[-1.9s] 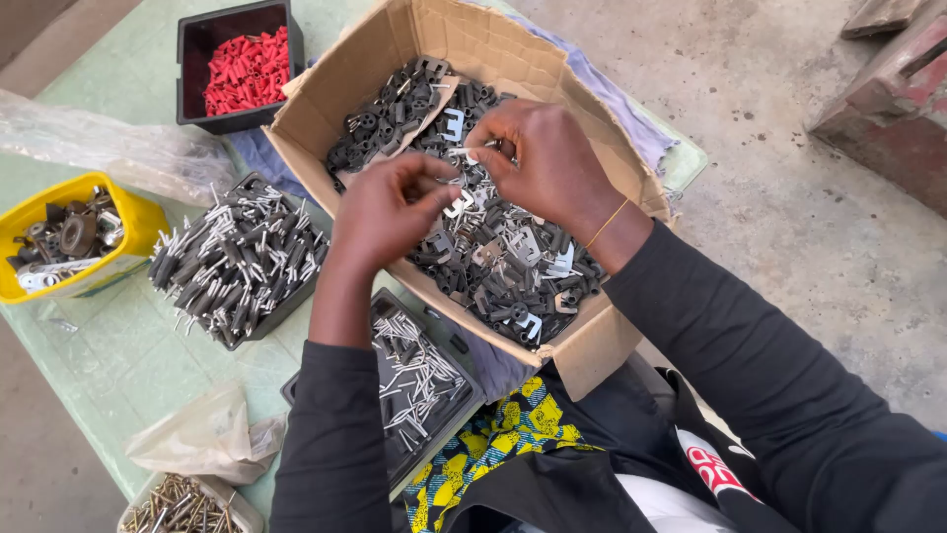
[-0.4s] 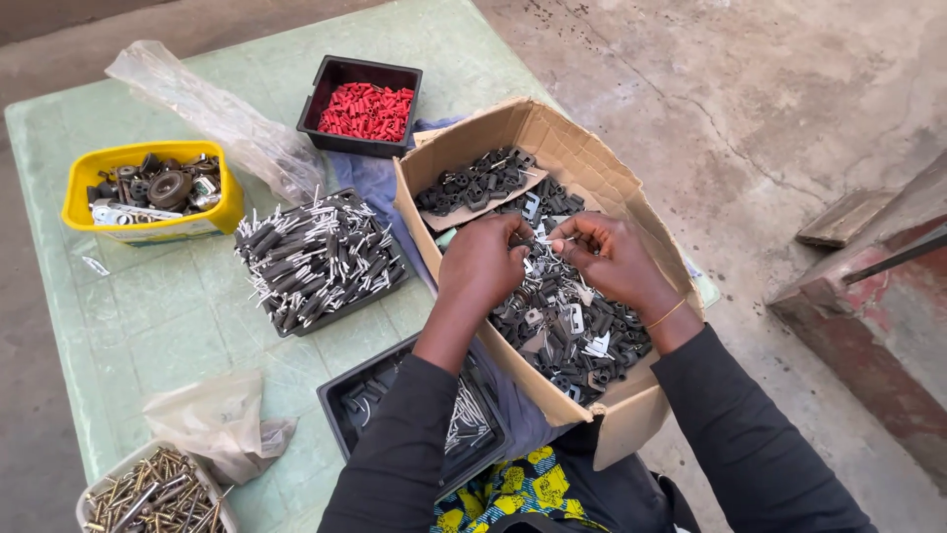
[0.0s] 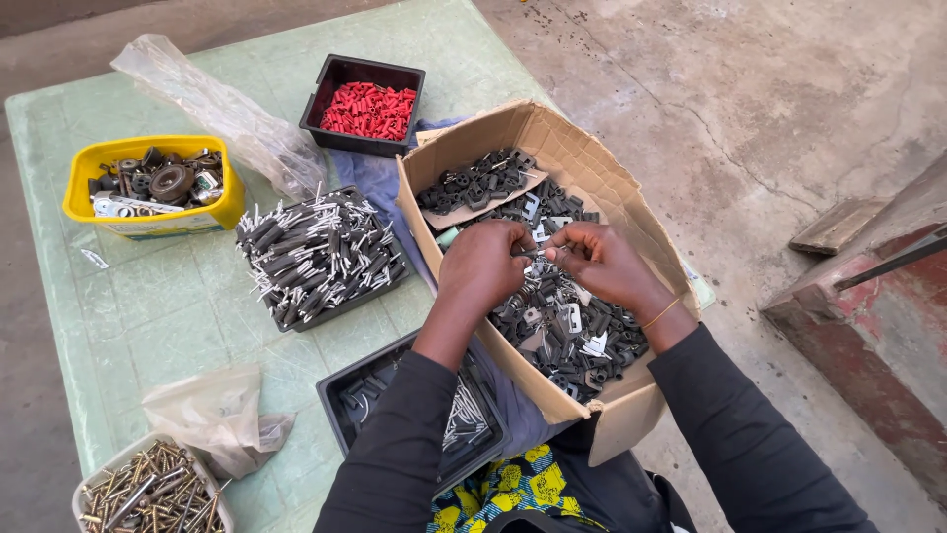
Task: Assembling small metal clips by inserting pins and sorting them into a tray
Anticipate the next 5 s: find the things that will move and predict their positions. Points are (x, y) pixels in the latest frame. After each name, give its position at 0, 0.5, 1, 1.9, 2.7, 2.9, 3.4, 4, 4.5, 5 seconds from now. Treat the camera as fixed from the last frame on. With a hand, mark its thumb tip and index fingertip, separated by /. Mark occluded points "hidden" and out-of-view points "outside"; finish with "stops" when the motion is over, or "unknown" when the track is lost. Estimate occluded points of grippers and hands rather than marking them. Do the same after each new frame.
black plastic sleeve with pins: (522, 252) (525, 252) (529, 257) (497, 235) (419, 372) (418, 364) (416, 366) (418, 374) (418, 371) (406, 363)
thin silver pin: (539, 252) (539, 251) (542, 254) (518, 229) hidden hidden hidden hidden hidden hidden
thin silver pin: hidden hidden hidden hidden (569, 217) (556, 226) (432, 365) (435, 370) (430, 369) hidden
left hand: (524, 259)/(526, 254) (525, 264)/(528, 258) (523, 266)/(526, 261) (505, 247)/(506, 228) (426, 378)/(430, 363) (422, 374)/(424, 358) (422, 375)/(423, 357) (428, 378)/(427, 361) stops
right hand: (548, 251)/(542, 253) (543, 254)/(530, 231) (559, 256)/(539, 244) (537, 173)/(539, 176) (575, 232)/(568, 217) (567, 237)/(563, 221) (448, 362)/(446, 363) (453, 365)/(450, 369) (443, 365)/(444, 371) (414, 369)/(418, 355)

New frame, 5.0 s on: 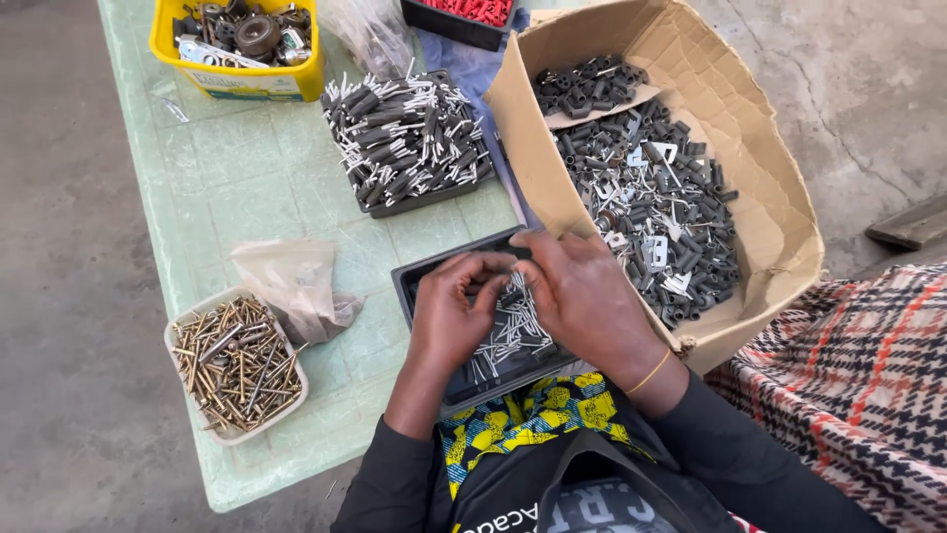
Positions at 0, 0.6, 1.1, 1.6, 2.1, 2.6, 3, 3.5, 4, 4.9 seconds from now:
black plastic sleeve with pins: (493, 258) (480, 246) (486, 251) (496, 264) (504, 271) (504, 267) (499, 260) (493, 258) (362, 117) hidden
left hand: (507, 276)/(512, 263) (477, 254)/(479, 231) (485, 262)/(492, 243) (493, 272)/(500, 255) (502, 279)/(511, 263) (504, 270)/(511, 255) (503, 271)/(503, 253) (501, 263)/(497, 242) (364, 112)/(373, 89) (425, 148)/(419, 116)
right hand: (511, 261)/(515, 249) (521, 294)/(523, 298) (523, 262)/(518, 253) (521, 258)/(518, 261) (520, 263)/(512, 261) (526, 260)/(515, 217) (523, 247)/(504, 237) (521, 266)/(516, 231) (625, 246)/(621, 216) (735, 188)/(744, 156)

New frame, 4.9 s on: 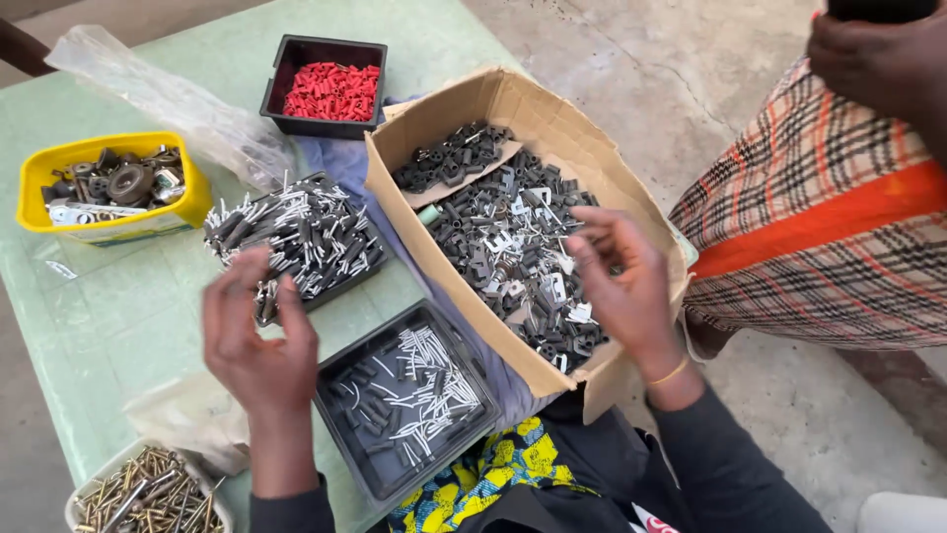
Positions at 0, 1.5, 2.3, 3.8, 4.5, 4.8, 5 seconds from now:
black plastic sleeve with pins: hidden (531, 255) hidden (498, 226) (509, 239) stops
thin silver pin: hidden hidden hidden (554, 196) (534, 237) stops
left hand: (286, 275)/(268, 252) (527, 265)/(538, 250) (515, 253)/(524, 214) (497, 234)/(504, 217) (512, 249)/(520, 231) (512, 254)/(525, 239) (507, 249)/(519, 232)
right hand: (574, 242)/(572, 213) (545, 261)/(540, 251) (534, 327)/(538, 317) (567, 222)/(560, 208) (552, 233)/(547, 234) (547, 235)/(539, 212) (592, 216)/(581, 208)

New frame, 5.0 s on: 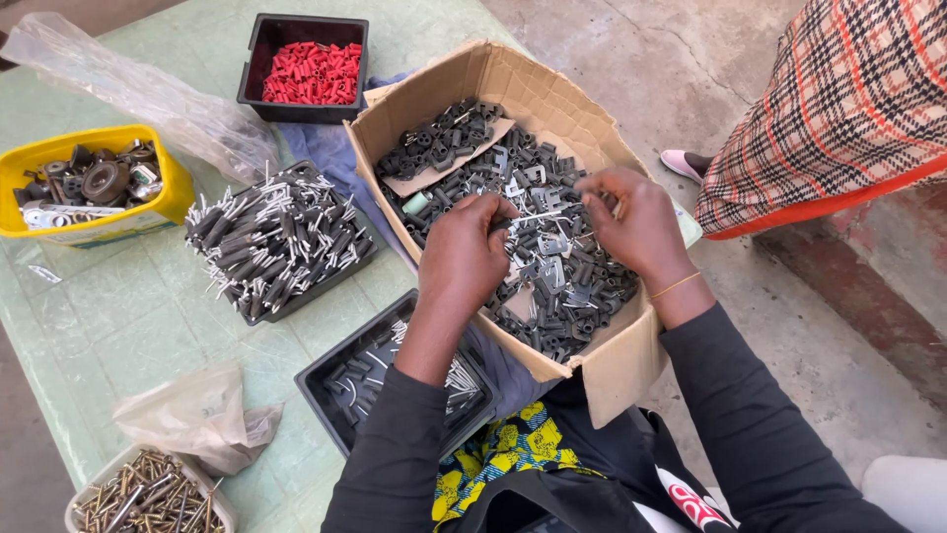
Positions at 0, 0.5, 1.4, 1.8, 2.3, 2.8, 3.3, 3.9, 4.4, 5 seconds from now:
left hand: (502, 235)/(514, 217) (499, 235)/(509, 217) (504, 243)/(506, 226) (507, 251)/(512, 230) (507, 247)/(514, 231) (498, 241)/(505, 225) (495, 246)/(502, 230) (500, 241)/(508, 224) (502, 245)/(514, 235) (487, 233)/(495, 216)
right hand: (591, 196)/(579, 188) (558, 230)/(571, 217) (548, 225)/(545, 215) (538, 231)/(541, 230) (543, 234)/(528, 211) (562, 228)/(567, 223) (565, 221)/(563, 216) (549, 224)/(540, 212) (539, 231)/(532, 234) (560, 205)/(553, 194)

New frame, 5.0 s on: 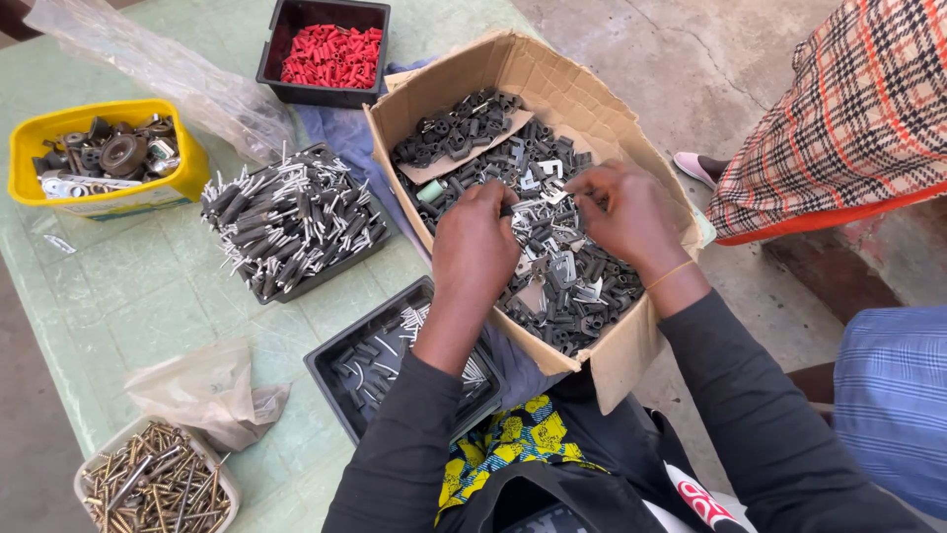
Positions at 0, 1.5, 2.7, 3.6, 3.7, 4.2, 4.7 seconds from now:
right hand: (577, 197)/(571, 186) (552, 221)/(552, 213) (540, 203)/(536, 205) (534, 197)/(528, 200) (532, 201)/(524, 204) (528, 209)/(528, 204) (578, 189)/(577, 192)

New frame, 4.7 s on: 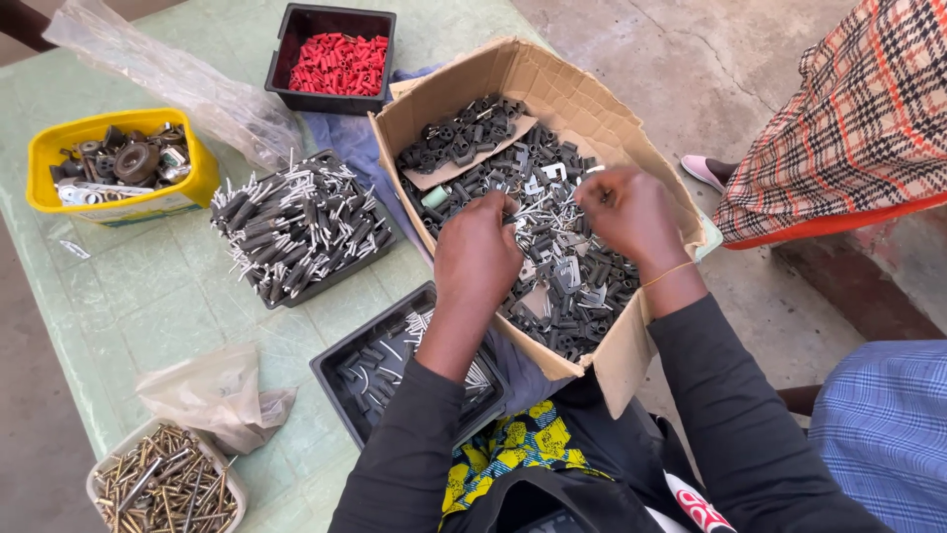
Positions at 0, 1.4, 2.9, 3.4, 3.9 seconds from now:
black plastic sleeve with pins: (511, 218) (514, 223) (522, 227) (524, 225) (530, 214)
left hand: (508, 229)/(511, 214) (511, 236)/(512, 219) (514, 238)/(522, 225) stops
right hand: (582, 195)/(581, 198) (554, 193)/(553, 187) (542, 215)/(536, 200) stops

